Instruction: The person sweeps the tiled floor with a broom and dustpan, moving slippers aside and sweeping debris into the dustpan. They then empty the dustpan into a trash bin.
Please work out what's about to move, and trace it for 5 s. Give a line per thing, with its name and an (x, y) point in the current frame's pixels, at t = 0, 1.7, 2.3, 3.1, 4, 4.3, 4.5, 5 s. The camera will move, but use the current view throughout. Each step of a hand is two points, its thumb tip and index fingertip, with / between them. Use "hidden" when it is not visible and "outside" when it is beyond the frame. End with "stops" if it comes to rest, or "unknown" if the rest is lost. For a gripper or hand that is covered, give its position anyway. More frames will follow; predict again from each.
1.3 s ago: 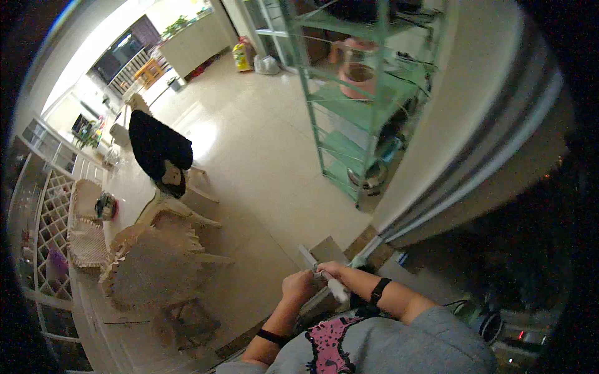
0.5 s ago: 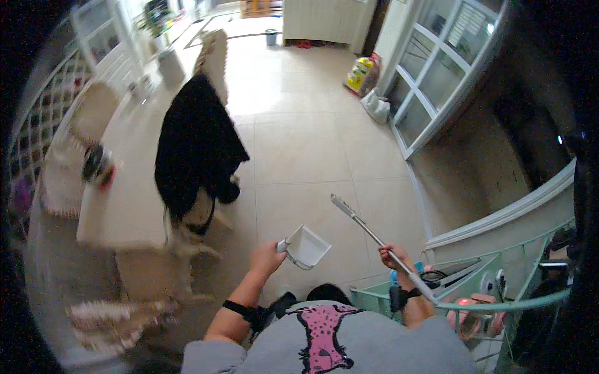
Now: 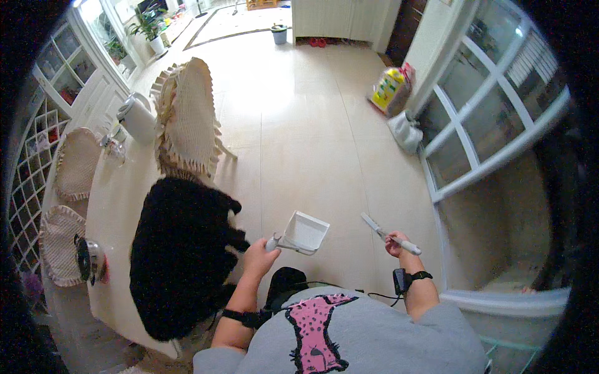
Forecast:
gray long-handled broom: (387, 236) (260, 4) outside outside outside outside stops
pale gray upright dustpan: (305, 233) (255, 38) (246, 28) (247, 14) (258, 9) (259, 8) (264, 8) (275, 10)
left hand: (278, 251)/(268, 246) outside outside outside outside outside outside outside
right hand: (390, 233)/(389, 236) (253, 6)/(254, 4) outside outside outside outside outside outside

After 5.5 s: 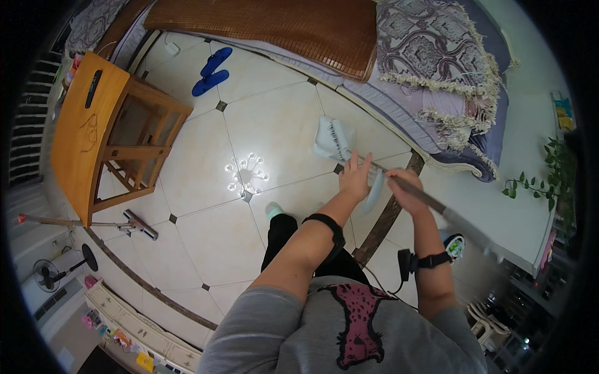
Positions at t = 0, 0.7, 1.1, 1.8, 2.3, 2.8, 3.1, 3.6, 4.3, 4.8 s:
gray long-handled broom: (402, 184) (378, 137) stops
pale gray upright dustpan: (328, 139) (353, 141) stops
blue slipper: (211, 82) (211, 82) (211, 82) (211, 82) (212, 88) (208, 65) (224, 69) (304, 237) (328, 339) (396, 332)
blue slipper: (216, 61) (216, 61) (216, 61) (216, 61) (222, 65) (223, 67) (243, 84) (304, 265) (308, 339) (381, 335)
left hand: (367, 186)/(366, 158) (258, 187)/(255, 184) (217, 147)/(217, 143) (203, 89)/(206, 87) (212, 94)/(212, 97) (210, 71)/(212, 65) (219, 80)/(231, 67) (289, 179)/(311, 168) (403, 292)/(407, 286) (448, 294)/(451, 286)
right hand: (390, 183)/(390, 177) (397, 165)/(406, 150) (350, 214)/(351, 218) (237, 68)/(236, 70) (230, 71)/(231, 72) (218, 73)/(216, 68) (220, 89)/(225, 86) (298, 248)/(303, 255) (330, 351)/(322, 350) (401, 341)/(394, 341)

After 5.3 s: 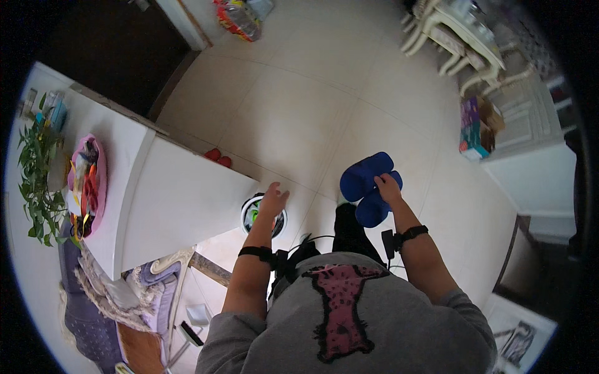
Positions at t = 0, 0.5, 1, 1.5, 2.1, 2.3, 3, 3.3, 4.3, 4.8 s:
blue slipper: (365, 176) (300, 120) (238, 114) (202, 129) (202, 129) (202, 129) hidden hidden hidden hidden
blue slipper: (376, 204) (323, 129) (254, 119) (212, 136) (212, 136) (212, 136) hidden hidden hidden hidden
left hand: (285, 192)/(277, 185) (269, 172)/(265, 175) (248, 156)/(245, 159) (245, 138)/(243, 144) (279, 152)/(276, 160) (317, 177)/(315, 184) (399, 259)/(401, 258) (387, 335)/(387, 333) unknown
right hand: (374, 177)/(377, 178) (301, 112)/(307, 113) (232, 103)/(238, 102) (203, 123)/(208, 119) (254, 109)/(257, 107) (258, 121)/(260, 117) (276, 267)/(272, 261) (261, 319)/(257, 315) outside outside

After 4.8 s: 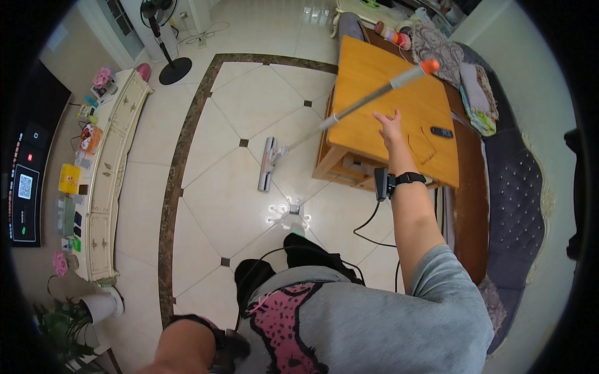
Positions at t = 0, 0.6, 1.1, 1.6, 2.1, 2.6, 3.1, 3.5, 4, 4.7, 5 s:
mop with orange handle tip: (342, 115) (289, 105) (223, 91) (244, 91) (258, 93) (262, 101) (261, 96) (250, 94) (243, 98) (314, 109) (301, 99)
thin-framed eyeglasses: (423, 148) (423, 148) (423, 148) (423, 148) (419, 149) (403, 136) stops
black remote control: (442, 132) (442, 132) (442, 132) (442, 132) (442, 132) (441, 139) (435, 146) (422, 121) (414, 128) stops
right hand: (375, 112)/(393, 109) (258, 98)/(265, 103) (358, 157)/(362, 163) (378, 178)/(375, 182) (412, 149)/(420, 160) (433, 131)/(437, 137) (429, 136)/(436, 137) (412, 114)/(418, 115) (373, 167)/(365, 156) (377, 161)/(368, 149) (377, 159)/(369, 146)

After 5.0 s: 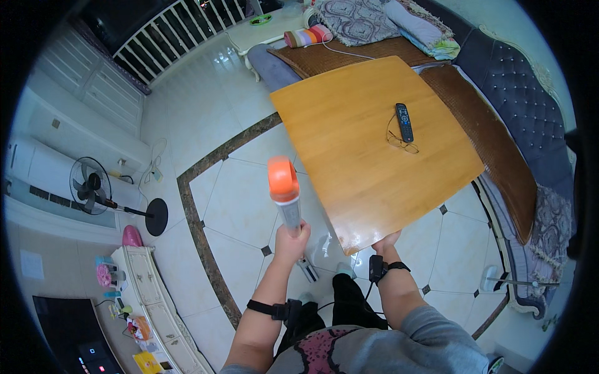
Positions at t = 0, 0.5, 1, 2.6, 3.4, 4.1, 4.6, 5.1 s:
mop with orange handle tip: (294, 227) (253, 243) (245, 292) (177, 323) (141, 221) (214, 96) (263, 56) (295, 57)
square wooden table: (376, 150) (367, 186) (365, 260) (359, 356) stops
left hand: (307, 227)/(305, 231) (264, 250)/(264, 255) (260, 304)/(259, 307) (185, 338)/(183, 341) (146, 227)/(144, 232) (219, 89)/(218, 95) (272, 44)/(268, 49) (311, 51)/(300, 51)
right hand: (401, 217)/(386, 206) (397, 256)/(384, 244) (386, 336)/(378, 325) outside (232, 286)/(240, 280) (332, 234)/(333, 237) (328, 167)/(335, 174) (359, 190)/(360, 198)

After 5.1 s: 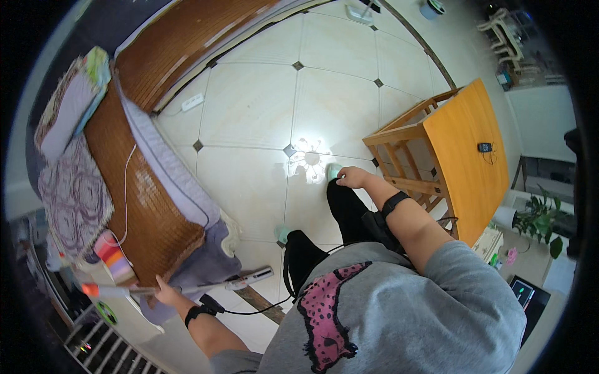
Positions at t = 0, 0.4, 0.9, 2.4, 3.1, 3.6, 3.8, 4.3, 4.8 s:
gray long-handled broom: (371, 5) (371, 5) (371, 5) (337, 26) (298, 54) (276, 76) (278, 98) (267, 158) (237, 149)
pale gray upright dustpan: (358, 14) (358, 14) (358, 14) (305, 80) (291, 122) (311, 163) (312, 172) (306, 174) (297, 178)
mop with orange handle tip: (170, 290) (219, 278) stops
left hand: (157, 275)/(158, 285) (201, 222)/(207, 225) (275, 31)/(269, 33) (383, 10)/(368, 7) (374, 42)/(362, 47) (366, 112)/(357, 123) (363, 128)/(355, 140) (363, 139)/(356, 152) (349, 144)/(340, 153)
right hand: (337, 183)/(339, 178) (362, 105)/(362, 108) (401, 36)/(399, 39) (374, 5)/(369, 8) (325, 26)/(329, 24) (318, 44)/(320, 42) (312, 70)/(312, 68) (272, 135)/(272, 132) (243, 124)/(247, 118)

